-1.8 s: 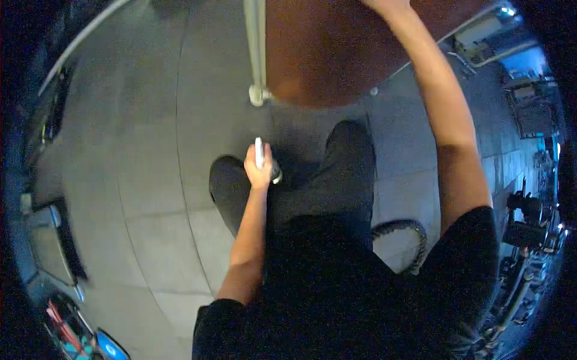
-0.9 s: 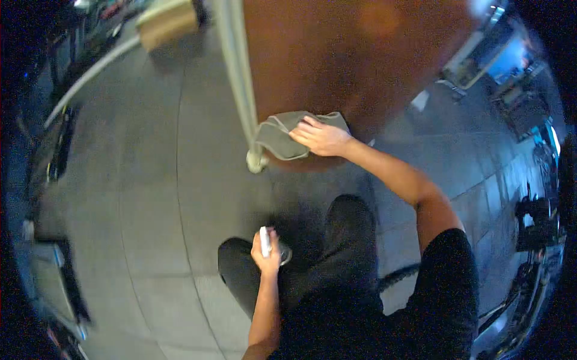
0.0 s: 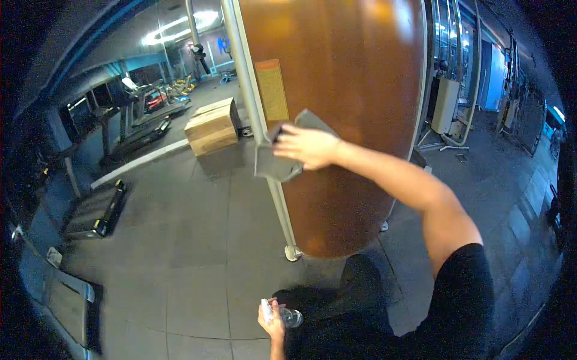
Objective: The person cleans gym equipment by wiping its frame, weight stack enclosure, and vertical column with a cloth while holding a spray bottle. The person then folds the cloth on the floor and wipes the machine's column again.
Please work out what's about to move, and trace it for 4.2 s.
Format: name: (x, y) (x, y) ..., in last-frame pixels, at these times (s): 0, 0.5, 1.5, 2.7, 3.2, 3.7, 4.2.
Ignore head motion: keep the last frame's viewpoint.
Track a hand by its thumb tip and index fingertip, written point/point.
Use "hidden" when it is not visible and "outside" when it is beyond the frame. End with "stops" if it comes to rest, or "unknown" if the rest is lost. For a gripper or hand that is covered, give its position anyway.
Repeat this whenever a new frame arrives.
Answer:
clear spray bottle with white nozzle: (284, 316) (291, 290) (391, 169) (279, 281) (263, 308) (261, 316) (300, 180)
dark grey cleaning cloth: (287, 149) (386, 70) (428, 272) (419, 260) (393, 126) (399, 115) (379, 197)
left hand: (274, 302)/(273, 301) (288, 270)/(285, 270) (405, 136)/(392, 131) (283, 273)/(269, 270) (262, 300)/(245, 300) (255, 305)/(244, 306) (296, 166)/(279, 143)
right hand: (302, 161)/(276, 146) (366, 77)/(392, 63) (443, 266)/(436, 259) (433, 256)/(426, 248) (364, 128)/(389, 112) (389, 109)/(409, 102) (376, 189)/(376, 188)

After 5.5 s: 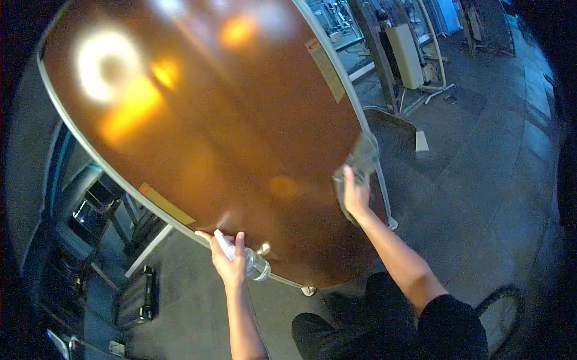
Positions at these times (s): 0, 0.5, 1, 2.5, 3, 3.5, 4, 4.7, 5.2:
clear spray bottle with white nozzle: (246, 259) (244, 257) hidden (237, 250) (229, 249) (232, 249) (236, 247) (241, 245) (234, 248)
dark grey cleaning cloth: (357, 171) (185, 34) hidden (386, 238) (356, 142) (398, 212) (353, 98) (393, 237) (391, 238)
right hand: (342, 172)/(355, 160) (130, 19)/outside unknown

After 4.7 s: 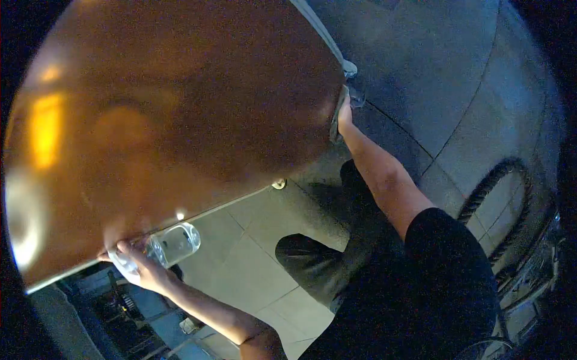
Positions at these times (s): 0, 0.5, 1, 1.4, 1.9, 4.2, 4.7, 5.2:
clear spray bottle with white nozzle: (160, 248) (161, 246) (158, 250) (158, 249) (217, 272) (280, 234) (290, 229) (294, 243)
dark grey cleaning cloth: (346, 106) (343, 112) (340, 120) (309, 100) hidden (289, 183) (256, 192) (207, 155)
left hand: (117, 244)/(111, 240) (123, 234)/(105, 249) (117, 237)/(107, 240) (118, 235)/(124, 239) (192, 267)/(181, 266) (265, 223)/(254, 220) (277, 217)/(265, 213) (277, 231)/(263, 225)
right hand: (347, 87)/(337, 94) (17, 192)/(21, 145) (320, 134)/(312, 126) (287, 107)/(295, 87) (134, 237)/(113, 249) (297, 174)/(283, 184) (269, 181)/(250, 194) unknown

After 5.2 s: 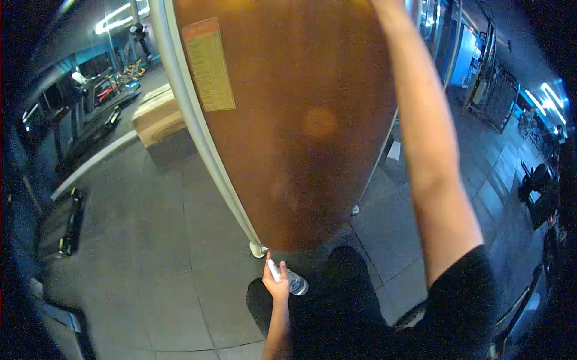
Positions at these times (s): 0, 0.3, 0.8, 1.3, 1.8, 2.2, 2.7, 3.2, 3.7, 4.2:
clear spray bottle with white nozzle: (289, 281) (277, 291) (279, 286) (382, 271) (365, 275) (516, 125) (492, 52) (477, 42) (459, 8) outside
dark grey cleaning cloth: (346, 165) (383, 119) (382, 107) (392, 167) (470, 294) (507, 226) (517, 142) (479, 54) (441, 18) (426, 35)
left hand: (282, 263)/(269, 254) (270, 272)/(258, 263) (274, 264)/(259, 249) (371, 222)/(359, 227) (360, 204)/(345, 211) (474, 75)/(459, 88) (470, 30)/(464, 36) (462, 29)/(456, 29) outside outside

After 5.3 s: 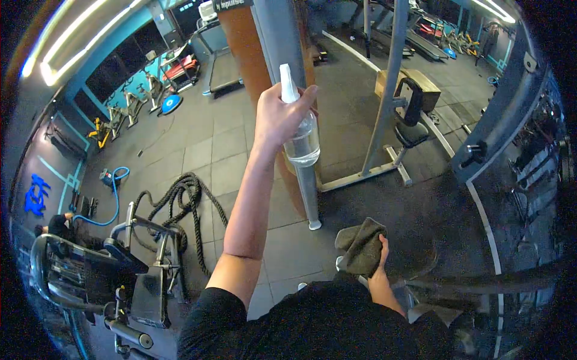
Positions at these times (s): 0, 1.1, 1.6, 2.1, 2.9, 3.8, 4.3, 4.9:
clear spray bottle with white nozzle: (298, 128) (284, 76) (266, 275) (251, 260) (234, 241) (252, 260) (235, 253) (265, 236)
dark grey cleaning cloth: (362, 247) (363, 157) (270, 29) (273, 16) outside outside outside outside
left hand: (315, 94)/(304, 104) (299, 35)/(293, 46) (264, 249)/(262, 254) unknown
right hand: (383, 236)/(368, 230) (360, 163)/(357, 158) (251, 50)/(258, 16) unknown

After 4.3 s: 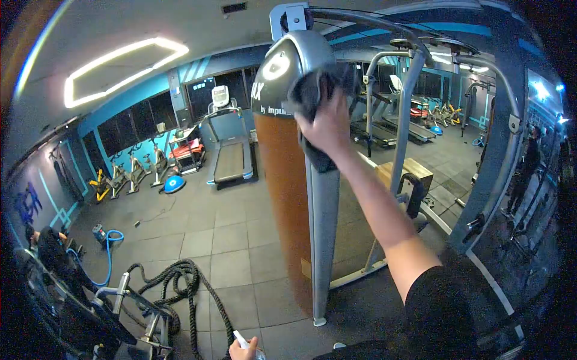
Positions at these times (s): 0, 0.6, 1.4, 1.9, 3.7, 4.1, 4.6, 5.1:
clear spray bottle with white nozzle: (249, 349) (285, 335) outside (262, 357) (277, 357) outside outside outside
dark grey cleaning cloth: (320, 103) (282, 34) (283, 152) (302, 152) hidden (322, 264) (302, 206) (323, 247)
left hand: (253, 338)/(247, 343) (283, 314)/(280, 320) (252, 352)/(249, 357) (263, 335)/(259, 338) (275, 338)/(271, 342) (274, 342)/(270, 346) (275, 344)/(271, 349) (268, 347)/(264, 350)
right hand: (297, 111)/(321, 80) (274, 37)/(281, 39) (296, 162)/(283, 140) (300, 98)/(322, 98) (297, 155)/(314, 137) (309, 265)/(319, 253) (300, 176)/(313, 163) (310, 250)/(319, 237)

